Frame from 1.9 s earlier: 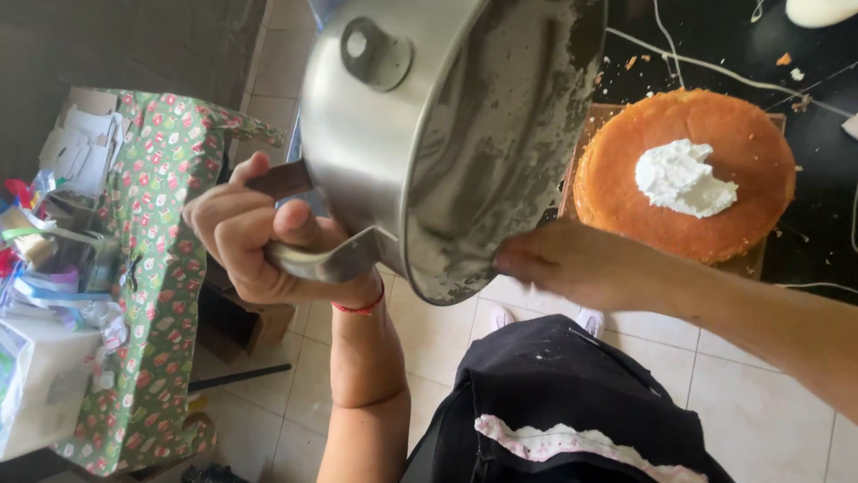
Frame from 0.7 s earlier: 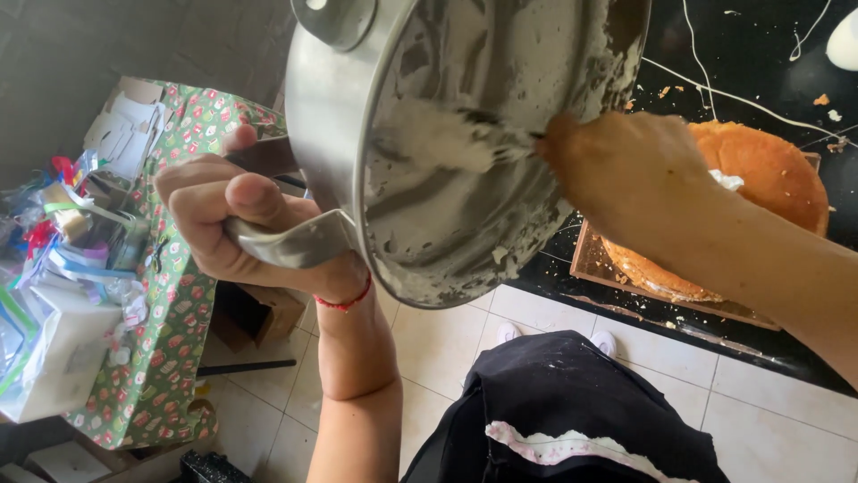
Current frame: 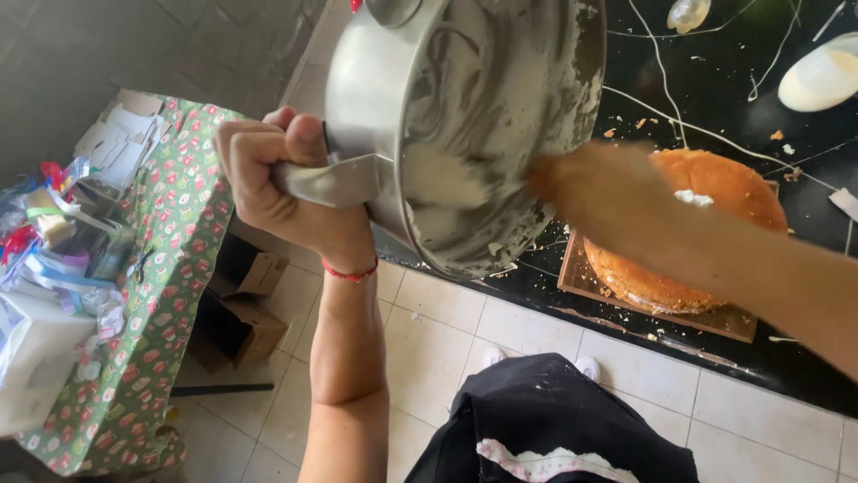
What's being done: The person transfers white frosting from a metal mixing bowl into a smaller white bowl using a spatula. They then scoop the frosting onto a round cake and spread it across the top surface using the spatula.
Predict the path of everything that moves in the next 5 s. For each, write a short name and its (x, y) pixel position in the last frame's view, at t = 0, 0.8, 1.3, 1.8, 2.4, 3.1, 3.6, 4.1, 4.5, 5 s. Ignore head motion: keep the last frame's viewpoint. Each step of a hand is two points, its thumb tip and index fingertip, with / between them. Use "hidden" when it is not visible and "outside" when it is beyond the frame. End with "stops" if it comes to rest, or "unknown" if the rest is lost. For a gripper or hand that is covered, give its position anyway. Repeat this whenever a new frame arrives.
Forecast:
metal mixing bowl: (466, 123) (440, 130) (414, 122) (357, 176) (363, 169) (372, 172) stops
black slotted serving spatula: (476, 180) (527, 124) (445, 242) (673, 185) (707, 242) (704, 243) (647, 264) (638, 247) (643, 234) (655, 231)
black-handled icing knife: (846, 204) (846, 204) (846, 204) (846, 204) (846, 204) (846, 204) outside outside outside (775, 223)
left hand: (295, 126)/(302, 172) (269, 18)/(255, 90) (279, 115)/(283, 154) (284, 215)/(287, 201) (324, 236)/(309, 224) (723, 302)/(734, 289) (643, 317)/(653, 327) (626, 302)/(643, 308) (621, 287)/(626, 288) (634, 287)/(630, 278)
right hand: (573, 176)/(567, 187) (624, 103)/(621, 115) (470, 244)/(494, 273) (716, 240)/(696, 259) (710, 314)/(672, 327) (774, 304)/(744, 305) outside outside (821, 300)/(806, 279) (718, 269)/(697, 280)

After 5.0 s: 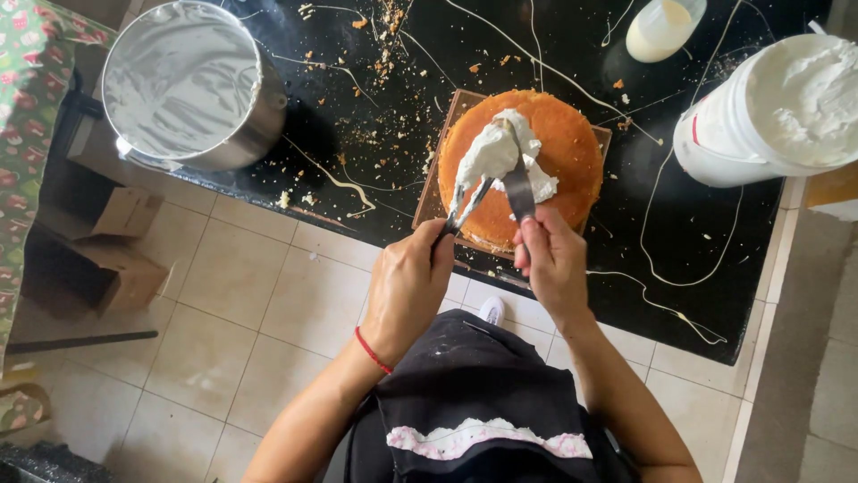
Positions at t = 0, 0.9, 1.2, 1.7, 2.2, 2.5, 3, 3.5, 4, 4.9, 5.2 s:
black slotted serving spatula: (472, 185) (306, 200) (286, 226) (294, 236) (302, 248) (302, 250) (314, 264) (319, 272) (338, 287) (367, 319) (369, 326)
black-handled icing knife: (519, 188) (420, 202) (379, 197) (376, 170) (366, 170) (401, 106) (383, 139) (408, 108) (418, 220) (452, 251) (441, 180)
left hand: (448, 241)/(450, 231) (300, 261)/(310, 251) (279, 288)/(287, 276) (281, 298)/(287, 288) (293, 308)/(298, 298) (292, 314)/(297, 304) (308, 328)/(312, 317) (314, 338)/(320, 325) (339, 352)/(341, 337) (376, 387)/(376, 371) (379, 394)/(379, 380)
right hand: (529, 223)/(514, 232) (520, 201)/(505, 192) (466, 196)/(466, 185) (473, 170)/(466, 173) (461, 170)/(465, 172) (464, 106)/(470, 125) (454, 132)/(457, 139) (441, 106)/(473, 101) (478, 193)/(485, 194) (487, 197)/(492, 215) (464, 165)/(483, 162)

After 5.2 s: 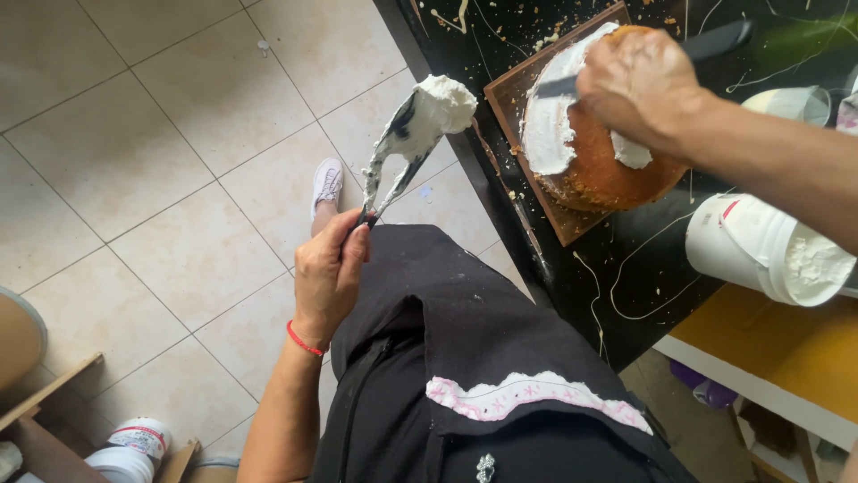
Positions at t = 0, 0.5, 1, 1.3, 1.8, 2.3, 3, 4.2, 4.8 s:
black slotted serving spatula: (404, 150) (406, 136) (409, 63) (448, 20) (554, 41) (588, 81) (618, 89) outside outside
black-handled icing knife: (641, 62) (625, 132) (640, 55) (685, 8) (749, 142) (618, 186) (602, 165) (684, 58) (667, 61)
left hand: (360, 227)/(366, 214) (365, 214)/(375, 199) (354, 134)/(366, 124) (380, 72)/(388, 71) (473, 51)/(479, 40) (527, 86)/(523, 88) (558, 91)/(558, 86) outside outside
right hand: (613, 78)/(619, 92) (600, 139)/(612, 152) (610, 66)/(615, 78) (648, 13)/(659, 43) (739, 158)/(742, 146) (619, 207)/(615, 197) (622, 156)/(593, 173) (671, 37)/(641, 53) (642, 52)/(633, 77)

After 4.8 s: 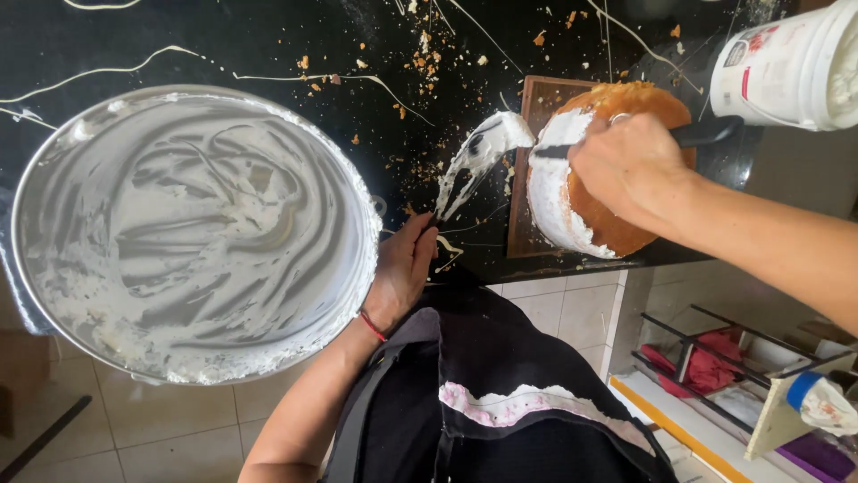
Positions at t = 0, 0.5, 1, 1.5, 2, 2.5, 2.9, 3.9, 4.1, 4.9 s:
black slotted serving spatula: (469, 164) (474, 172) (473, 168) (468, 160) (464, 164) (465, 170) (464, 189) (491, 311) (498, 284) (494, 242)
black-handled icing knife: (633, 141) (644, 143) (634, 152) (678, 109) (712, 74) (721, 72) (621, 160) (643, 219) (691, 226) (665, 115)
round cake on square board: (606, 170) (606, 170) (606, 170) (606, 170) (606, 170) (606, 170) (606, 170) (606, 170) (606, 170) (609, 149)
left hand: (433, 231)/(436, 217) (433, 237)/(435, 222) (435, 232)/(437, 218) (433, 224)/(434, 211) (429, 228)/(432, 215) (431, 236)/(433, 220) (435, 257)/(435, 240) (501, 354)/(501, 344) (504, 324)/(504, 315) (523, 261)/(520, 253)
right hand: (609, 159)/(611, 164) (620, 154)/(615, 156) (603, 163)/(598, 155) (647, 136)/(650, 135) (672, 95)/(624, 96) (692, 99)/(650, 104) (600, 176)/(603, 178) (649, 224)/(633, 228) (702, 232)/(665, 239) (679, 107)/(666, 99)

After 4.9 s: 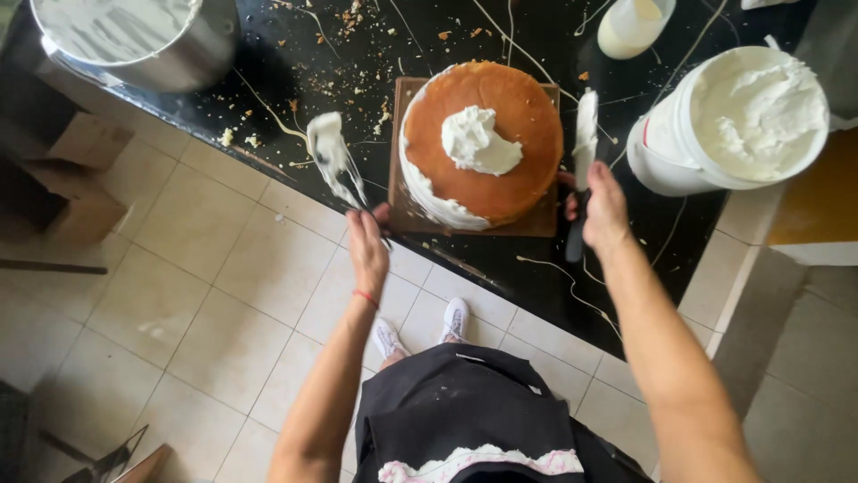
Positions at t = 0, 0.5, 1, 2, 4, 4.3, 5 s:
black slotted serving spatula: (341, 170) (359, 36) (362, 91) (380, 112) (311, 88) (310, 83) (296, 87)
black-handled icing knife: (582, 174) (580, 248) (598, 176) (547, 188) (441, 20) (475, 112) (455, 121)
round cake on square board: (480, 148) (489, 152) (487, 131) (498, 140) stops
left hand: (366, 211)/(375, 213) (364, 94)/(366, 95) (359, 135)/(363, 144) (330, 158)/(330, 164) (265, 124)/(282, 126) (267, 122)/(279, 120) (257, 127)/(267, 124)
right hand: (590, 166)/(586, 162) (598, 239)/(592, 234) (608, 169)/(601, 167) (562, 198)/(555, 200) (430, 40)/(446, 37) (455, 129)/(457, 131) (448, 105)/(455, 105)

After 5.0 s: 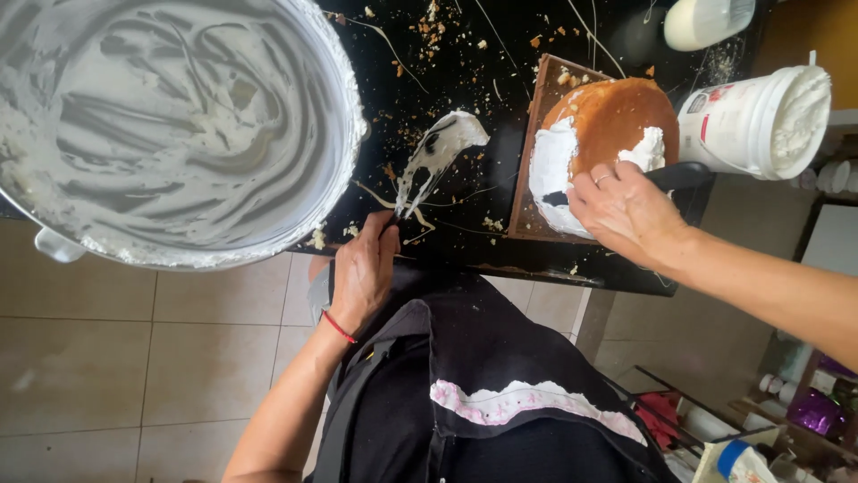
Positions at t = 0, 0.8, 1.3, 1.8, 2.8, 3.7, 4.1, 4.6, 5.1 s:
black slotted serving spatula: (429, 164) (434, 159) (431, 150) (430, 146) (424, 166) (521, 111) outside outside (489, 140)
black-handled icing knife: (623, 185) (630, 174) (664, 103) (681, 76) (648, 106) (659, 249) (637, 290) (619, 252) (710, 154)
left hand: (396, 227)/(397, 215) (396, 223)/(397, 214) (396, 213)/(397, 202) (395, 206)/(397, 196) (393, 230)/(394, 222) (489, 169)/(490, 167) (556, 39)/(547, 44) (544, 42)/(537, 45) (479, 199)/(478, 198)
right hand: (610, 165)/(612, 162) (598, 185)/(602, 182) (625, 104)/(629, 101) (647, 77)/(640, 85) (604, 122)/(623, 133) (636, 256)/(638, 255) (650, 289)/(634, 278) (634, 251)/(623, 241) (713, 177)/(704, 173)

